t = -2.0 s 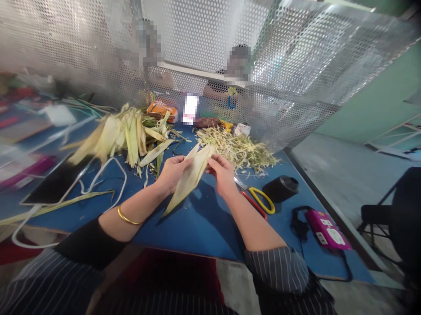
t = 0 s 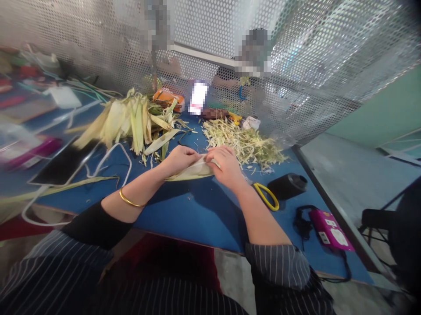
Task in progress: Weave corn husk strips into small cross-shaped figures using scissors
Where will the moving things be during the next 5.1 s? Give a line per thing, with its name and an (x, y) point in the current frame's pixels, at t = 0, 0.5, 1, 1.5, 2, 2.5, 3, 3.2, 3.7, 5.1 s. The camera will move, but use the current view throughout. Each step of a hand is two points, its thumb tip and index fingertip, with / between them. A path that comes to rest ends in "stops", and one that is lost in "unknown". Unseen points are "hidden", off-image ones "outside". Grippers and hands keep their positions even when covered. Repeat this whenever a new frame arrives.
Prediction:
pale corn husk: (195, 171) (193, 175) (197, 163) (208, 153) (206, 155) (208, 155) (212, 153) (215, 153) (223, 154) (208, 147)
left hand: (202, 157)/(199, 165) (200, 165)/(198, 168) (197, 149)/(199, 156) (204, 155)/(201, 159) (200, 157)/(199, 161) (203, 153)/(201, 161) (206, 151)/(206, 163) (206, 156)/(206, 163) (198, 157)/(198, 154) (202, 155)/(200, 157)
right hand: (209, 162)/(207, 163) (203, 172)/(208, 174) (205, 167)/(211, 171) (211, 156)/(213, 163) (210, 159)/(209, 160) (208, 158)/(208, 159) (212, 160)/(210, 157) (214, 160)/(209, 156) (210, 165)/(204, 153) (208, 158)/(210, 157)

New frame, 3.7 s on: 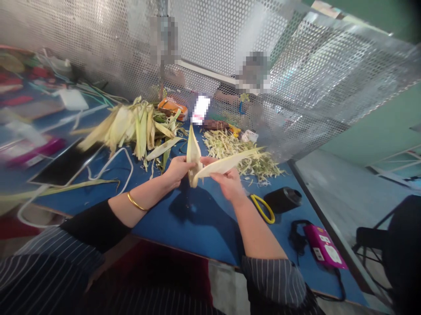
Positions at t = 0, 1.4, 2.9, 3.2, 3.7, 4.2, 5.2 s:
pale corn husk: (224, 164) (209, 157) (206, 152) (206, 156) (205, 158) (199, 156) (203, 155)
narrow corn husk strip: hidden hidden (212, 173) (239, 172) (289, 164) (239, 152) (221, 196)
left hand: (199, 166)/(199, 163) (203, 164)/(201, 165) (201, 169)/(200, 169) (200, 171)/(197, 174) (197, 174)/(194, 176) (203, 169)/(199, 173) (207, 169)/(203, 173)
right hand: (211, 174)/(206, 162) (208, 167)/(210, 167) (218, 165)/(218, 169) (239, 158)/(236, 162) (301, 155)/(293, 148) (234, 156)/(231, 160) (206, 171)/(208, 176)

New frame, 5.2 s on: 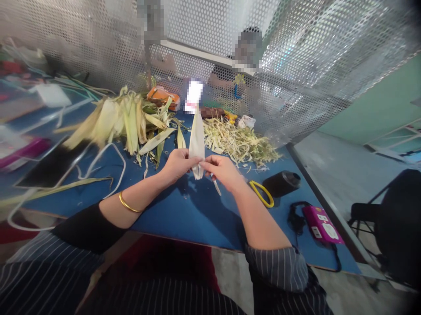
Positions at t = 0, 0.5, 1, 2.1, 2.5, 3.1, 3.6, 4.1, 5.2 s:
pale corn husk: (197, 144) (203, 140) (244, 129) (208, 152) (204, 154) (203, 155) (204, 153) (205, 153) (199, 158)
narrow corn husk strip: hidden hidden (207, 148) (214, 165) stops
left hand: (202, 159)/(199, 163) (199, 159)/(200, 160) (196, 166)/(199, 166) (208, 167)/(202, 170) (206, 160)/(200, 164) (203, 156)/(201, 163) stops
right hand: (201, 161)/(204, 166) (208, 158)/(210, 162) (271, 136)/(260, 132) (207, 157)/(209, 162) (201, 164)/(208, 167) (202, 160)/(203, 163) (202, 160)/(202, 165) (211, 156)/(211, 158) (213, 158)/(215, 162)

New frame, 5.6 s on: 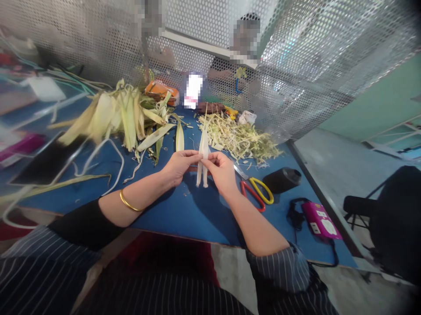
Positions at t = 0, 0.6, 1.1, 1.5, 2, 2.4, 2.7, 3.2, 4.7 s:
pale corn husk: (203, 156) (204, 157) (193, 142) (201, 143) (205, 159) (193, 142) (190, 141) (192, 143) (195, 145)
narrow corn husk strip: (217, 180) (217, 180) (217, 180) (217, 180) (217, 180) (217, 180) (213, 173) (214, 174) (238, 145)
left hand: (204, 156)/(204, 157) (206, 157)/(206, 159) (197, 144)/(197, 144) (193, 141)/(190, 154) (203, 160)/(203, 167) (195, 146)/(197, 153) (194, 143)/(196, 149) (195, 144)/(198, 151) (197, 148)/(200, 155)
right hand: (204, 160)/(207, 161) (204, 160)/(212, 159) (200, 161)/(199, 167) (220, 153)/(217, 159) (210, 159)/(206, 165) (218, 163)/(223, 167) (215, 182)/(220, 184) (213, 175)/(217, 177) (219, 175)/(221, 176)

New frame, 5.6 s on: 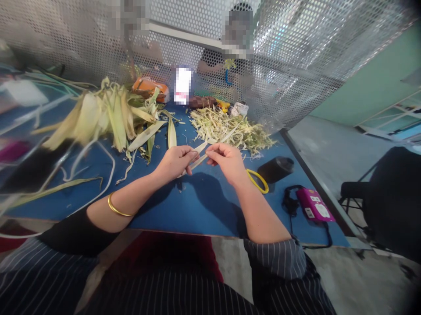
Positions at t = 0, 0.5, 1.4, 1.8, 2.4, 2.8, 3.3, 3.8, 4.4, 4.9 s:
pale corn husk: (197, 151) (201, 157) (202, 158) (202, 159) (201, 158) (201, 159) (201, 160) (202, 161) (205, 157) (217, 143)
left hand: (197, 153)/(198, 161) (201, 156)/(202, 167) (202, 159)/(205, 169) (204, 158)/(204, 169) (202, 155)/(202, 165) (202, 155)/(206, 167) (204, 157)/(201, 170) (204, 157)/(201, 170) (207, 165)/(204, 172) (190, 145)/(192, 151)
right hand: (207, 152)/(207, 153) (204, 154)/(205, 154) (208, 151)/(210, 146) (208, 150)/(208, 148) (206, 153)/(211, 149) (208, 152)/(212, 153) (206, 154)/(205, 149) (208, 153)/(208, 153) (213, 149)/(215, 151) (247, 135)/(249, 139)

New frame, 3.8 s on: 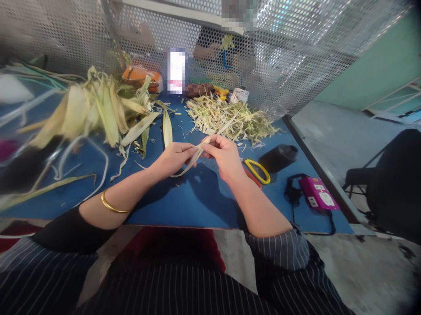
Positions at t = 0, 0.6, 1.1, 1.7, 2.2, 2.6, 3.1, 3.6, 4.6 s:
pale corn husk: (197, 153) (201, 148) (213, 132) (205, 135) (196, 145) (196, 147) (191, 141) (186, 138) (191, 140)
scissors with red and yellow handles: (254, 171) (254, 171) (254, 171) (254, 171) (254, 171) (254, 171) (244, 164) (240, 165) (208, 168)
left hand: (200, 149)/(197, 163) (203, 157)/(200, 165) (184, 136)/(188, 142) (159, 115)/(164, 108) (196, 147)/(192, 159) (195, 146)/(189, 160) (188, 144)/(192, 152) (186, 140)/(190, 147) (190, 141)/(195, 148)
right hand: (204, 144)/(204, 144) (210, 140)/(211, 141) (246, 122)/(248, 126) (237, 124)/(238, 127) (200, 144)/(202, 146) (199, 145)/(199, 149) (239, 165)/(243, 161) (253, 175)/(251, 154) (203, 173)/(205, 162)

